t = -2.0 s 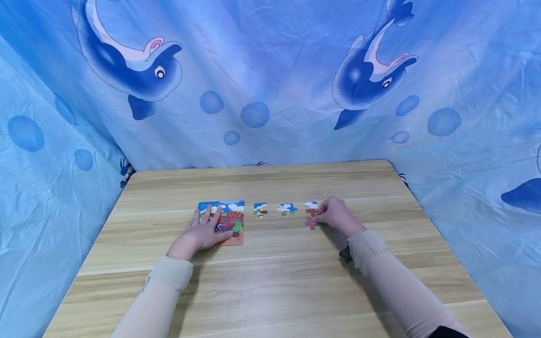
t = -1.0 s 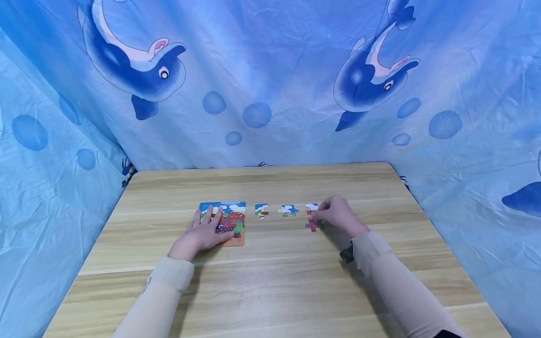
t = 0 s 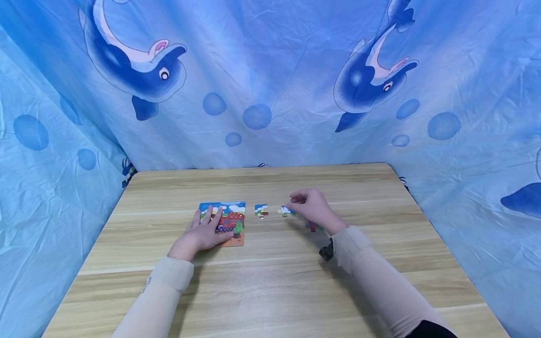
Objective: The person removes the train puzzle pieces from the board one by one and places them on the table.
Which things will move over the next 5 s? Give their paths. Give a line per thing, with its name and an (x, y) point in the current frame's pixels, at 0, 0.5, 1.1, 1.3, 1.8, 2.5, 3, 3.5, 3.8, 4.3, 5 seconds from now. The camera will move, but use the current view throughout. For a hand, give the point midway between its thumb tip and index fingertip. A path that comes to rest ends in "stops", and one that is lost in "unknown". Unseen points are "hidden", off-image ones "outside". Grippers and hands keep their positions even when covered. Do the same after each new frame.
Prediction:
right hand: (282, 202) (262, 205) (239, 213) (235, 215) (227, 223) (222, 223) (216, 221) (215, 220) (214, 218) (212, 216) (219, 211)

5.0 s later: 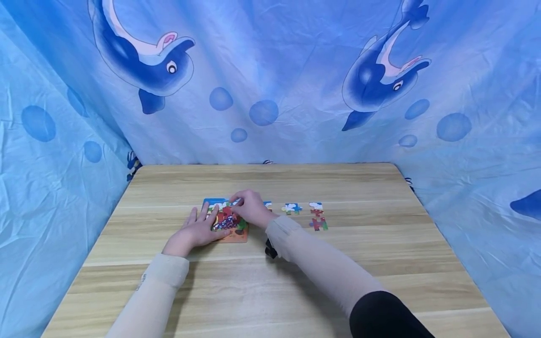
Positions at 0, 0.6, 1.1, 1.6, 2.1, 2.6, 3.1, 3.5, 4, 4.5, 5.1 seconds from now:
red puzzle piece with purple wheels: (229, 215) (237, 213) (247, 210) (258, 210) (269, 211) (284, 213) (291, 220) (294, 225) stops
right hand: (224, 207) (233, 206) (243, 204) (255, 204) (267, 205) (282, 208) (289, 215) (292, 220) (293, 224) (292, 224) (282, 215)

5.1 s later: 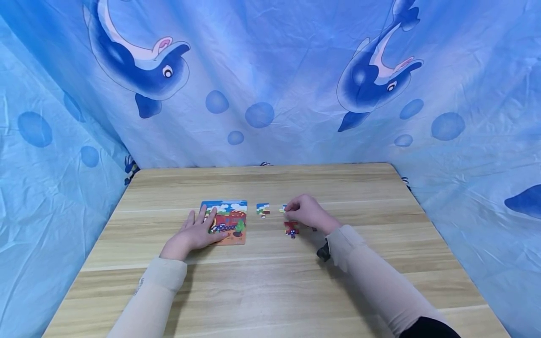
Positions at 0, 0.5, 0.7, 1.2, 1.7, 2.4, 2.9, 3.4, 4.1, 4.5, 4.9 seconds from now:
puzzle piece with train face: (212, 222) (212, 222) (212, 222) (212, 222) (212, 222) (207, 222) (207, 222) (207, 221) (206, 222) (208, 219) (221, 210)
left hand: (215, 222) (215, 222) (214, 221) (205, 221) stops
right hand: (279, 216) (260, 208) (250, 208) (225, 217) (208, 221) (205, 221) (205, 219) (205, 219) (205, 219) (209, 215) (222, 208)

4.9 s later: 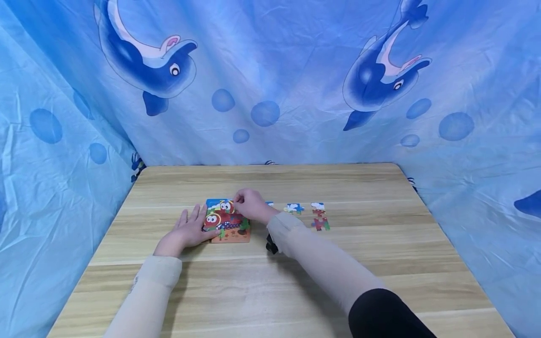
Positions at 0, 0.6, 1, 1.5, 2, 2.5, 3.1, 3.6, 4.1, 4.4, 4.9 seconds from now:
puzzle piece with train face: (226, 207) (250, 207) (264, 219) (268, 221) stops
right hand: (226, 205) (250, 204) (262, 216) (266, 222) (265, 223) (265, 224) (255, 220) (236, 221) (233, 227) stops

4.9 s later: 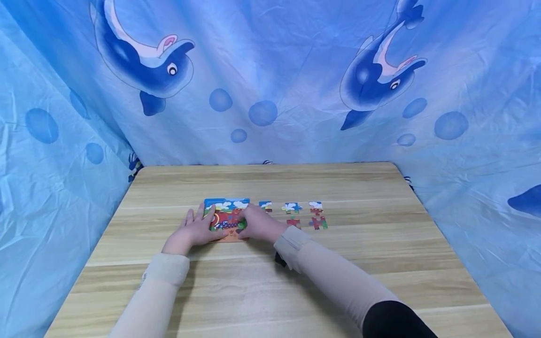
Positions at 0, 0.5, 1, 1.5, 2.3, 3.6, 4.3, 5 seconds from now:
orange corner puzzle piece with rock: (241, 234) (240, 233) (241, 231) (248, 227) (275, 226) (324, 238) stops
right hand: (230, 231) (230, 229) (231, 224) (243, 218) (271, 218) (320, 230) stops

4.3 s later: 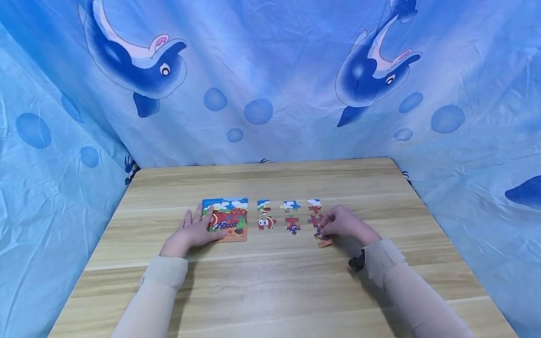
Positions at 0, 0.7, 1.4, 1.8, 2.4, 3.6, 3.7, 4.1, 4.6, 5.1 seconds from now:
right hand: (319, 233) (319, 231) (318, 234) (319, 232) (307, 213) (255, 205) (250, 206) (235, 213) (226, 224) (221, 232)

